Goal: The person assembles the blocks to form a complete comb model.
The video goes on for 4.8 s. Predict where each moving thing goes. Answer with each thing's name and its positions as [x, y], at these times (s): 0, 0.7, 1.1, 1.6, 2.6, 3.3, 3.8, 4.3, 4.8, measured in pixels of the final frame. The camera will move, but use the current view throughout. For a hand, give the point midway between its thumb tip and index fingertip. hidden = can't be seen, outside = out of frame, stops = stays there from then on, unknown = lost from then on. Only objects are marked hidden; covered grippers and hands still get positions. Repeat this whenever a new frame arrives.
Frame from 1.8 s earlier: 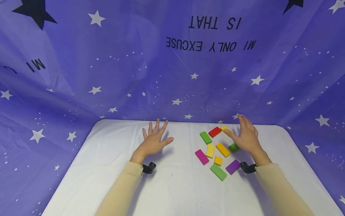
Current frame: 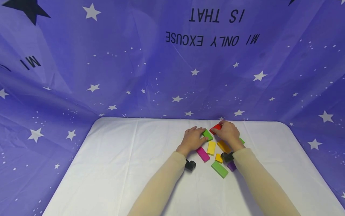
green rectangular block: [207, 135] [206, 134] [196, 135] [190, 136] [180, 135] stops
red rectangular block: [216, 129] [216, 128] [216, 129] [215, 128] [215, 127] [214, 128] [207, 124] [198, 122] [190, 123]
left hand: [206, 134] [206, 135] [196, 135] [189, 135] [182, 135] [179, 135] stops
right hand: [217, 128] [216, 128] [216, 128] [215, 127] [214, 128] [214, 128] [208, 124] [198, 123] [189, 123]

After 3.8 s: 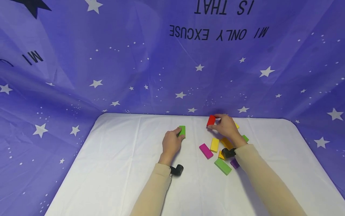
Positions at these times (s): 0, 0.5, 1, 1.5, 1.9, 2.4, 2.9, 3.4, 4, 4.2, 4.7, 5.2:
red rectangular block: [211, 121] [201, 119] [193, 120] [188, 120] [185, 119] [184, 119] stops
right hand: [212, 121] [202, 120] [193, 119] [187, 120] [185, 119] stops

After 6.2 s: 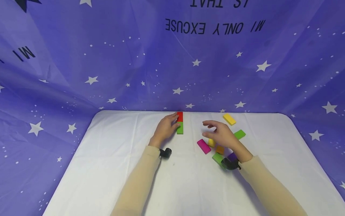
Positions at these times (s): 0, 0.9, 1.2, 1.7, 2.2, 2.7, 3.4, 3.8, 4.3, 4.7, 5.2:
magenta rectangular block: [204, 146] [204, 146] [204, 146] [204, 148] [204, 148] [201, 145] [192, 141] [187, 141] [182, 141] stops
right hand: [202, 129] [205, 147] [205, 148] [204, 149] [202, 149] [200, 146] [190, 142] [186, 141] [181, 142] [179, 142] [178, 142]

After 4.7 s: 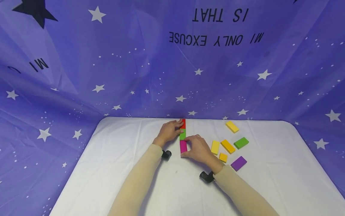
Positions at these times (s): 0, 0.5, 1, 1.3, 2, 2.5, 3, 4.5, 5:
right hand: [181, 148] [181, 149] [183, 150] [183, 150] [182, 150] [183, 149] [190, 149] [225, 156] [221, 157]

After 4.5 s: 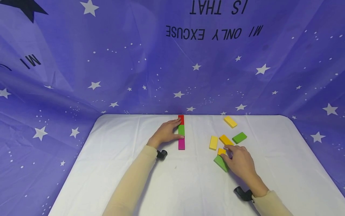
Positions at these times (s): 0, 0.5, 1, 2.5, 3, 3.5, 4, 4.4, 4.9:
small orange-yellow square block: [222, 152] [221, 152] [222, 151] [203, 152] [195, 153] [189, 155] [184, 154] stops
right hand: [223, 152] [220, 153] [220, 152] [203, 153] [195, 154] [188, 156] [183, 155] stops

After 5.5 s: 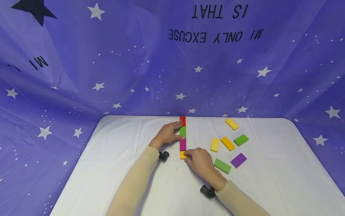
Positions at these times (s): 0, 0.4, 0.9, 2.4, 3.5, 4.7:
right hand: [184, 158] [184, 157] [184, 157] [217, 142] [213, 145] [209, 145]

